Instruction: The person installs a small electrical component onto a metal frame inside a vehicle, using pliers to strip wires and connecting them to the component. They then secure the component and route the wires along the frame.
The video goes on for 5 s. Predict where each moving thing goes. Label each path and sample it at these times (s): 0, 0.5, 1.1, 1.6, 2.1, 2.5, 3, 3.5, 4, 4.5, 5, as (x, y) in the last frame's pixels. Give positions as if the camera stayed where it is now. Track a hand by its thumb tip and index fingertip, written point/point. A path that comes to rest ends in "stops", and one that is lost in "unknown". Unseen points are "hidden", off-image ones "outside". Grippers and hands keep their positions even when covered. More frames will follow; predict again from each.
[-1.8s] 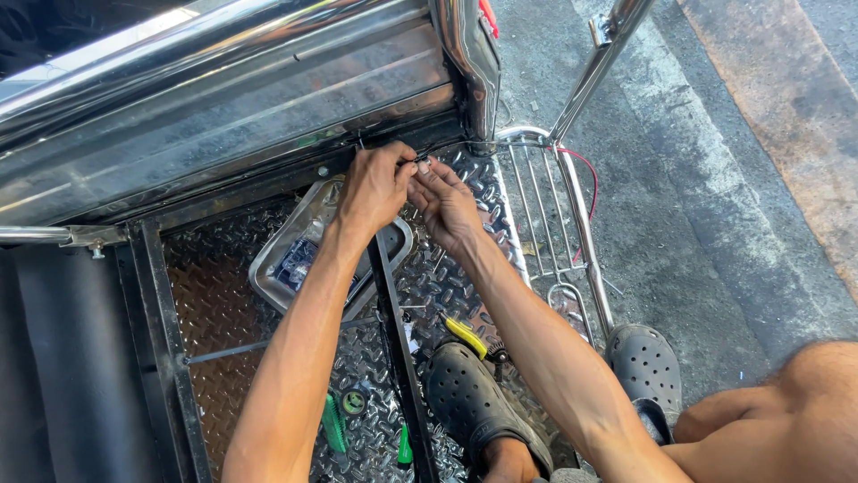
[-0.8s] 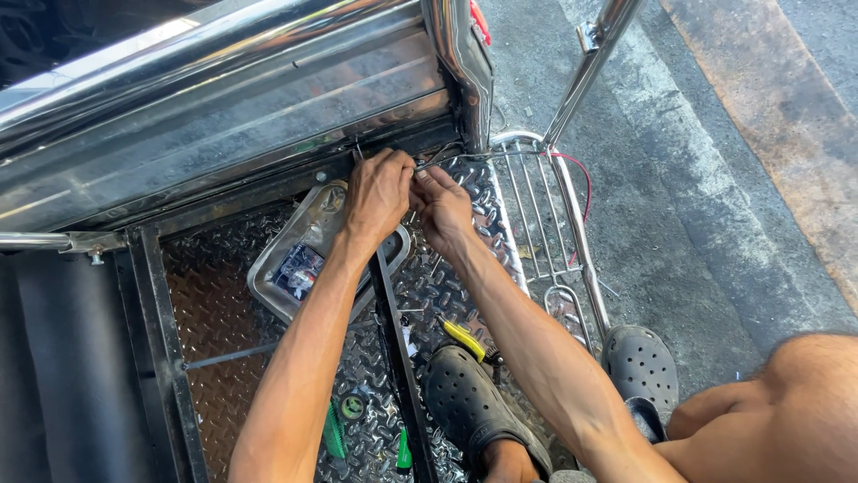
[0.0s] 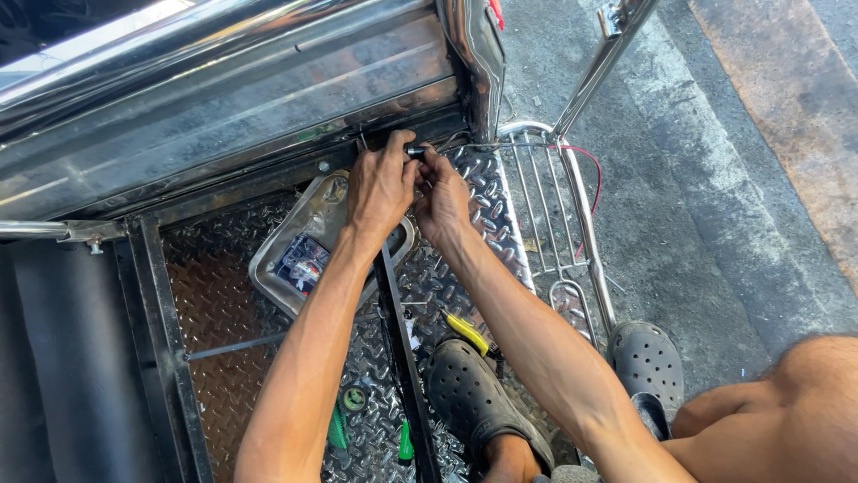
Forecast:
red and black wire: (526, 145) (527, 143) (528, 142) (529, 154) (531, 147) (528, 143) (533, 141) (534, 155) (535, 165) (529, 151) (531, 145)
small black tape roll: (414, 152) (417, 149) (415, 156) (414, 165) (422, 154) (415, 156) (421, 147) (416, 171) (420, 161) stops
left hand: (414, 164)/(414, 136) (417, 160)/(417, 140) (413, 167)/(415, 142) (412, 160)/(417, 156) (417, 169)/(419, 173) (419, 166)/(420, 143) (413, 151)/(422, 138) (414, 179)/(417, 167) stops
right hand: (426, 151)/(424, 158) (429, 144)/(425, 157) (423, 151)/(427, 161) (420, 162)/(430, 157) (426, 154)/(432, 158) (427, 151)/(434, 157) (427, 147)/(433, 149) (430, 149)/(440, 156) (424, 168)/(434, 154) (414, 171)/(421, 160) (410, 167)/(417, 165)

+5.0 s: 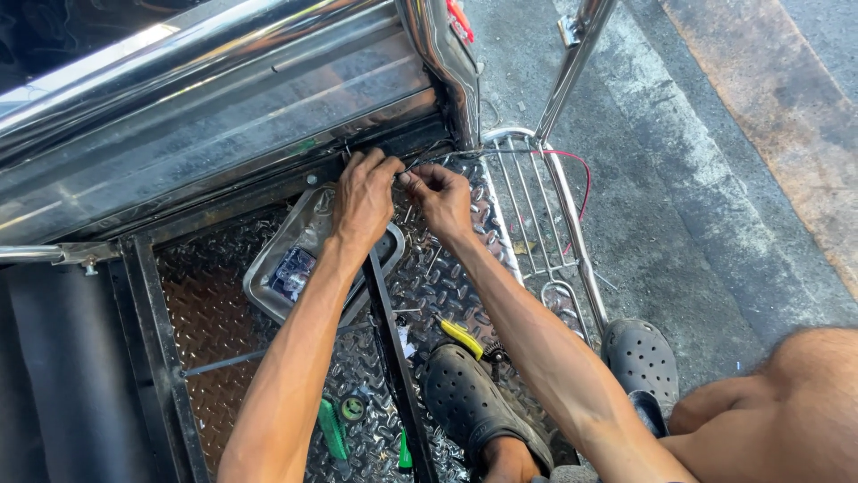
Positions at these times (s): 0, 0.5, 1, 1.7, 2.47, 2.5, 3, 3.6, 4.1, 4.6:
small black tape roll: (400, 171) (401, 166) (403, 175) (397, 175) (393, 170) (393, 168) (396, 170) (399, 173) (400, 191) (401, 209)
left hand: (386, 182)/(399, 173) (392, 176)/(399, 160) (396, 184)/(403, 175) (396, 183)/(396, 174) (394, 180)/(396, 164) (394, 180)/(396, 164) (408, 187)/(413, 169) (389, 186)/(399, 169) (388, 175)/(394, 167) (408, 204)/(409, 190)
right hand: (396, 176)/(403, 174) (411, 160)/(412, 168) (412, 153)/(413, 167) (401, 184)/(407, 173) (406, 161)/(412, 164) (406, 162)/(412, 164) (412, 164)/(415, 167) (407, 156)/(413, 154) (401, 169)/(427, 149) (414, 155)/(419, 152)

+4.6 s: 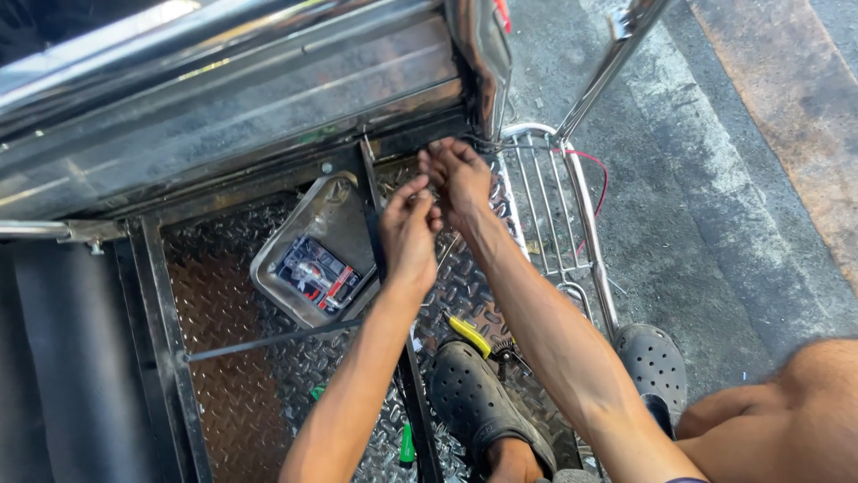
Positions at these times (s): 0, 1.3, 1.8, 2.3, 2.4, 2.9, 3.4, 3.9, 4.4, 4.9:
red and black wire: (532, 148) (542, 162) (543, 168) (521, 150) (513, 150) (465, 104) (415, 65) (462, 110) (508, 81) (503, 174)
small black tape roll: (420, 199) (442, 171) (428, 155) (429, 154) (433, 154) hidden hidden hidden hidden (445, 62)
left hand: (428, 193)/(430, 179) (439, 158)/(431, 151) (441, 157)/(426, 150) (443, 156)/(427, 147) (442, 155)/(428, 148) (448, 149)/(430, 143) (449, 146)/(430, 138) (449, 154)/(435, 141) (458, 94)/(457, 86) (474, 36)/(474, 36)
right hand: (434, 143)/(438, 141) (470, 137)/(464, 140) (498, 151)/(505, 154) (477, 137)/(485, 134) (456, 134)/(461, 132) (440, 114)/(437, 119) (392, 107)/(381, 101) (441, 56)/(410, 44) (421, 40)/(400, 16) (441, 227)/(402, 131)

